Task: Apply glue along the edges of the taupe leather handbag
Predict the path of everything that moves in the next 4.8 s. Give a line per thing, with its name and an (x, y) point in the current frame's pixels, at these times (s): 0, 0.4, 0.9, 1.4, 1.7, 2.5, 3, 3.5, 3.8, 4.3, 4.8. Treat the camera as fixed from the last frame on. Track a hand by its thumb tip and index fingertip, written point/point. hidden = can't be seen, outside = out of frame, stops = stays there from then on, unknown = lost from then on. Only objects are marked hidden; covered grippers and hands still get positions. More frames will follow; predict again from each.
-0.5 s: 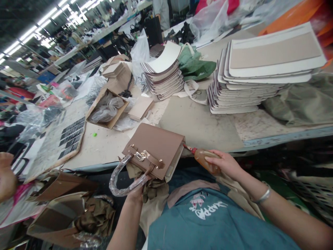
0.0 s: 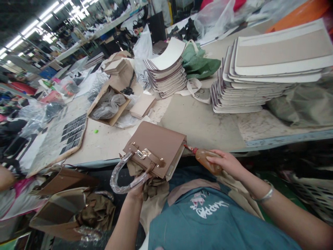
taupe leather handbag: (155, 150) (155, 151) (152, 151) (149, 146) (157, 136) (153, 137) (153, 135) (152, 134) stops
amber glue bottle with red nozzle: (208, 161) (204, 173) (201, 179) (201, 165) (200, 166) (198, 166) (200, 164) (201, 161) (203, 155) (201, 158) (205, 155)
left hand: (152, 175)/(147, 160) (154, 175)/(151, 162) (151, 175)/(148, 163) (143, 157)/(147, 153) (154, 136)/(155, 135) (152, 138)/(153, 138) (154, 136)/(155, 135) (155, 134)/(155, 135) stops
right hand: (207, 158)/(204, 154) (203, 171)/(199, 166) (200, 177)/(195, 172) (200, 164)/(197, 159) (200, 165)/(196, 158) (200, 171)/(197, 158) (201, 168)/(198, 155) (202, 164)/(201, 152) (203, 160)/(202, 148) (203, 159)/(200, 150) (206, 158)/(205, 148)

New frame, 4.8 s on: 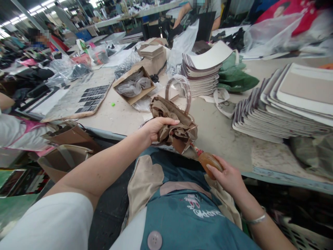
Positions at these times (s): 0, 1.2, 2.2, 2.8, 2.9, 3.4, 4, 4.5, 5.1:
taupe leather handbag: (174, 123) (174, 122) (182, 121) (184, 122) stops
amber glue bottle with red nozzle: (210, 163) (201, 168) (220, 152) (227, 145) (227, 145) (223, 146) (221, 149) (225, 142) (221, 149)
left hand: (177, 124)/(178, 125) (177, 123)/(178, 124) (185, 116)/(187, 117) stops
right hand: (210, 166)/(211, 157) (201, 172)/(203, 161) (222, 160)/(223, 146) (230, 154)/(233, 138) (230, 154)/(233, 139) (228, 154)/(228, 139) (224, 156)/(224, 144) (228, 150)/(230, 136) (225, 155)/(225, 142)

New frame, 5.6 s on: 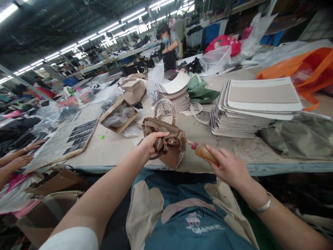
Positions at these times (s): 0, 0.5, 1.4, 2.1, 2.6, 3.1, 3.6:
amber glue bottle with red nozzle: (206, 153) (204, 160) (204, 164) (201, 166) (201, 167) (201, 163) (200, 163)
right hand: (209, 159)/(207, 147) (208, 164)/(205, 154) (207, 168)/(204, 157) (202, 168)/(201, 159) (201, 168)/(201, 160) (202, 167)/(203, 158) (202, 167)/(202, 156)

